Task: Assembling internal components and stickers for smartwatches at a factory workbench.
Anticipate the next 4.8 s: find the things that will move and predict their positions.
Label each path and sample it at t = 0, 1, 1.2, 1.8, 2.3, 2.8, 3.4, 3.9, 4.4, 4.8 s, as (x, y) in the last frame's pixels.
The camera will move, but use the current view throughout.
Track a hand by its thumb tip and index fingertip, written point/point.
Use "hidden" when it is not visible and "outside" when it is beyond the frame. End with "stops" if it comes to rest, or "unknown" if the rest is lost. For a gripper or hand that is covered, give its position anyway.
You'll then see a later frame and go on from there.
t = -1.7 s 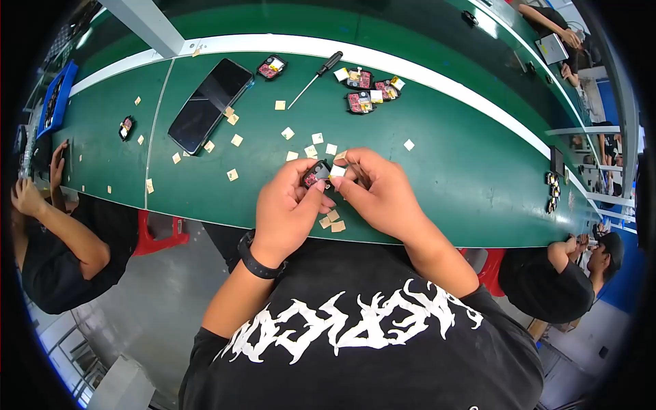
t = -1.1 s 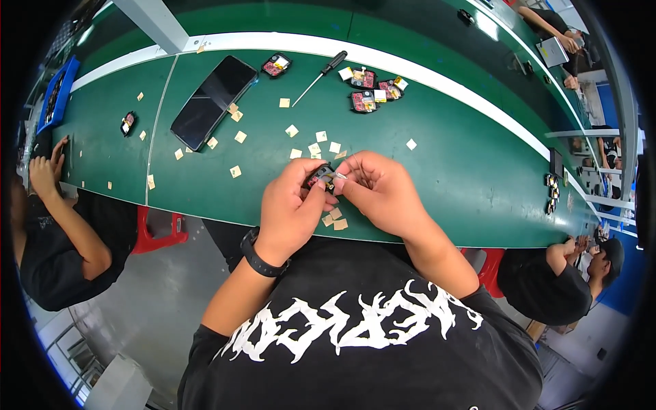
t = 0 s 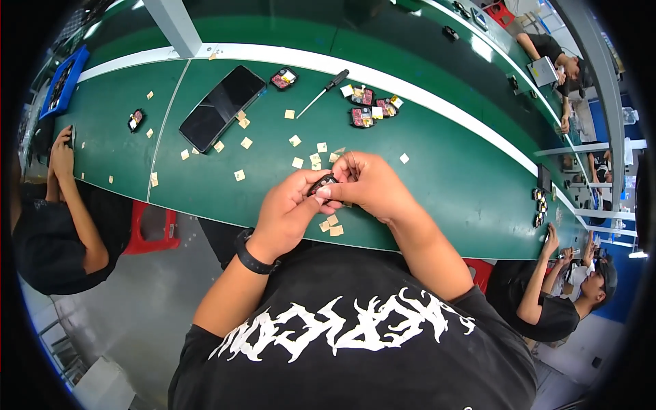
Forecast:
black smartwatch case with red circuit board: (323, 187) (328, 186) (325, 187) (312, 201) (120, 163) (120, 146) (120, 146) (120, 146) (120, 146) hidden
black smartwatch case with red circuit board: (363, 117) (363, 117) (363, 117) (363, 117) (363, 118) (362, 133) (346, 186) (322, 180) (326, 180) (329, 180)
metal tweezers: hidden hidden hidden hidden (372, 118) (363, 142) (363, 188) (374, 194) (356, 192) (342, 190)
tan square sticker backing: (335, 157) (353, 159) (359, 157) (365, 165) hidden hidden hidden hidden hidden hidden
left hand: (321, 195)/(331, 174) (320, 192)/(328, 170) (320, 199)/(326, 171) (303, 216)/(309, 177) (111, 161)/(105, 161) (147, 144)/(139, 139) (332, 192)/(331, 170) (324, 188)/(324, 167) (325, 187)/(327, 171) (322, 183)/(326, 167)
right hand: (324, 186)/(334, 182) (335, 185)/(332, 186) (338, 185)/(337, 184) (332, 199)/(332, 193) (366, 133)/(370, 110) (362, 147)/(364, 123) (350, 198)/(353, 168) (363, 197)/(356, 182) (360, 188)/(356, 190) (350, 188)/(353, 195)

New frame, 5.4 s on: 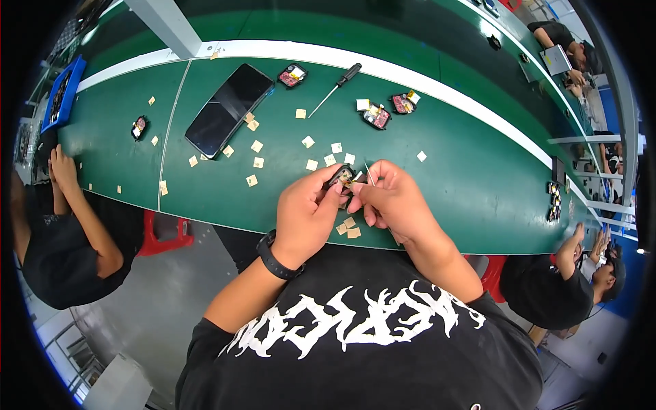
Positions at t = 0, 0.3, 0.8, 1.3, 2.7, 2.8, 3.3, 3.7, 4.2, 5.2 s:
black smartwatch case with red circuit board: (342, 180) (339, 182) (338, 179) (336, 185) (336, 187) (335, 183) (319, 176) (312, 174) stops
metal tweezers: (368, 173) (362, 177) (372, 172) (385, 180) (378, 182) (378, 182) (341, 202) hidden hidden hidden
tan square sticker backing: hidden hidden (362, 160) (389, 162) (374, 149) (378, 168) (362, 184) (347, 198) (379, 182) (351, 184)
left hand: (337, 185)/(342, 168) (338, 185)/(343, 169) (337, 185)/(340, 169) (338, 187)/(341, 176) (335, 192)/(344, 176) (332, 185)/(337, 169) (322, 184)/(325, 167) (318, 186)/(321, 168) (320, 182)/(321, 164) (326, 182)/(323, 164)
right hand: (356, 185)/(370, 187) (354, 189)/(369, 190) (357, 182)/(360, 174) (354, 189)/(358, 184) (344, 183)/(351, 181) (345, 184)/(348, 172) (341, 197)/(331, 169) (334, 193)/(327, 171) (357, 184)/(364, 195) (332, 183)/(337, 166)

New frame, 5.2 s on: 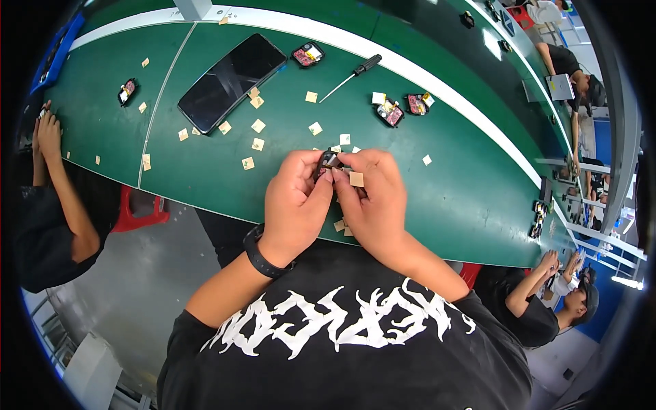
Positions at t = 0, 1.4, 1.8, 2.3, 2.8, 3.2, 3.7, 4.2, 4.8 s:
metal tweezers: hidden (374, 184) (380, 175) (387, 165) (370, 176) (372, 190) (371, 186) (380, 173) (361, 190)
tan square sticker backing: (357, 179) (376, 167) (350, 187) (389, 142) (369, 153) (364, 178) (361, 171) (375, 152) (350, 184)
right hand: (336, 176)/(345, 159) (341, 179)/(348, 164) (338, 178)/(338, 170) (351, 169)/(354, 153) (338, 177)/(347, 179) (354, 178)/(356, 168) (352, 179)/(351, 168) (356, 176)/(365, 175) (353, 189)/(349, 171)

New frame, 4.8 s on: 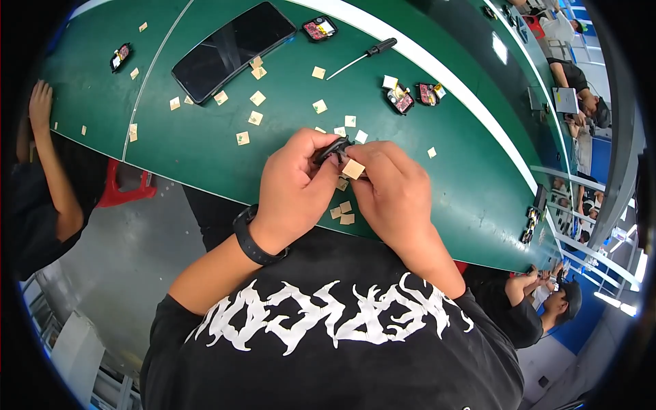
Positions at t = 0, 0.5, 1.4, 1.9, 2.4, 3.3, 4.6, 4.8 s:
black smartwatch case with red circuit board: (332, 152) (332, 150) (317, 169) (322, 219) (318, 222) (316, 209) (303, 199) (301, 198)
metal tweezers: (364, 177) (383, 162) (390, 191) (398, 225) (395, 226) hidden (337, 206) (340, 207)
tan square sticker backing: (353, 169) (385, 146) (392, 168) (406, 204) (403, 207) (386, 192) (328, 185) (330, 186)
left hand: (335, 155)/(338, 143) (332, 158)/(339, 142) (323, 168)/(327, 155) (337, 223)/(338, 199) (330, 225)/(335, 212) (319, 200)/(320, 191) (300, 193)/(307, 174) (299, 192)/(306, 171)
right hand: (355, 175)/(354, 155) (343, 160)/(346, 152) (355, 187)/(351, 169) (351, 235)/(345, 220) (349, 240)/(341, 230) (372, 212)/(376, 208) (334, 222)/(339, 215) (336, 223)/(343, 217)

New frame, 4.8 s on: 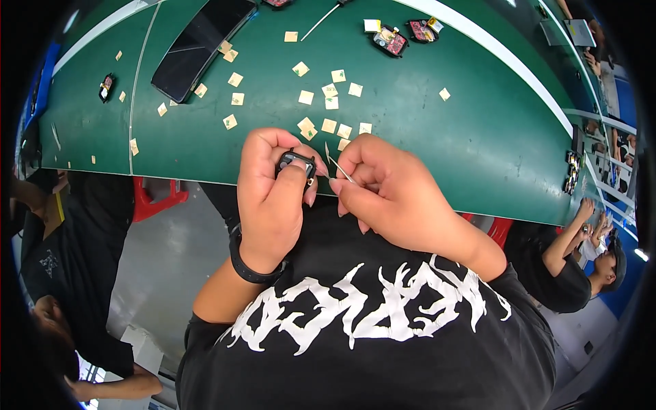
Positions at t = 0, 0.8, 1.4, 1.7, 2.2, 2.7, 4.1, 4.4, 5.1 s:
black smartwatch case with red circuit board: (297, 169) (309, 179) (315, 207) (313, 205) (292, 177) (279, 189) (274, 215) (273, 162) (102, 137)
metal tweezers: (342, 171) (366, 159) (360, 175) (365, 160) (373, 201) (343, 211) (357, 203) (350, 165) (403, 85)
tan square sticker backing: (327, 150) (352, 130) (350, 139) (358, 123) (377, 179) (330, 210) (358, 172) (349, 141) (399, 65)
left hand: (295, 163)/(297, 139) (307, 178)/(299, 143) (309, 226)/(316, 165) (309, 229)/(306, 159) (301, 214)/(257, 134) (291, 213)/(253, 148) (259, 205)/(256, 153) (261, 151)/(265, 114) (97, 143)/(103, 128)
right hand: (341, 190)/(348, 182) (331, 171)/(341, 169) (322, 193)/(337, 173) (326, 191)/(335, 161) (327, 183)/(332, 169) (308, 185)/(312, 176) (299, 221)/(297, 206) (298, 181)/(294, 164) (368, 82)/(373, 75)

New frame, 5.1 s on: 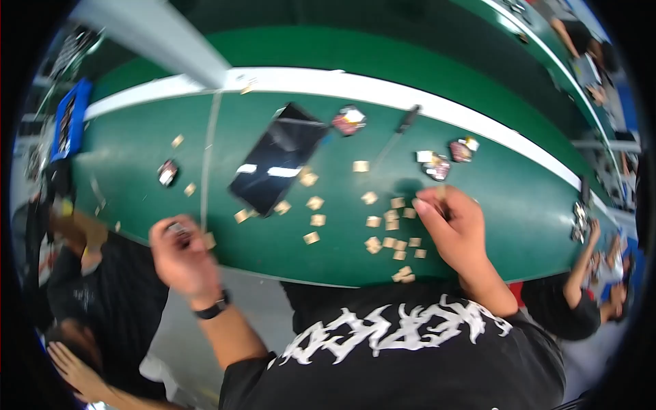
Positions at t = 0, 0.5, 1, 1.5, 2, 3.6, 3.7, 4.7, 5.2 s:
black smartwatch case with red circuit board: (178, 235) (147, 209) stops
black smartwatch case with red circuit board: (437, 167) (434, 170) (418, 200) (374, 237) (380, 245) (379, 251) stops
metal tweezers: (443, 209) (431, 183) (432, 203) (432, 225) (412, 241) (416, 240) (416, 240) (419, 255) (416, 255)
tan square sticker backing: hidden hidden hidden hidden hidden (400, 226) (399, 226) (398, 250) (396, 245)
left hand: (166, 233)/(172, 220) (141, 203)/(143, 196) (246, 230)/(224, 196) (372, 240)/(381, 226) (374, 255)/(393, 257) (380, 254)/(375, 225) (380, 254)/(376, 226) (379, 253)/(388, 229) (377, 254)/(389, 231)
right hand: (417, 208)/(421, 199) (426, 186)/(439, 156) (406, 217)/(417, 183) (418, 222)/(415, 227) (412, 246)/(415, 244) (397, 254)/(394, 234) (400, 253)/(394, 234) (400, 263)/(398, 251) (396, 258)/(403, 251)

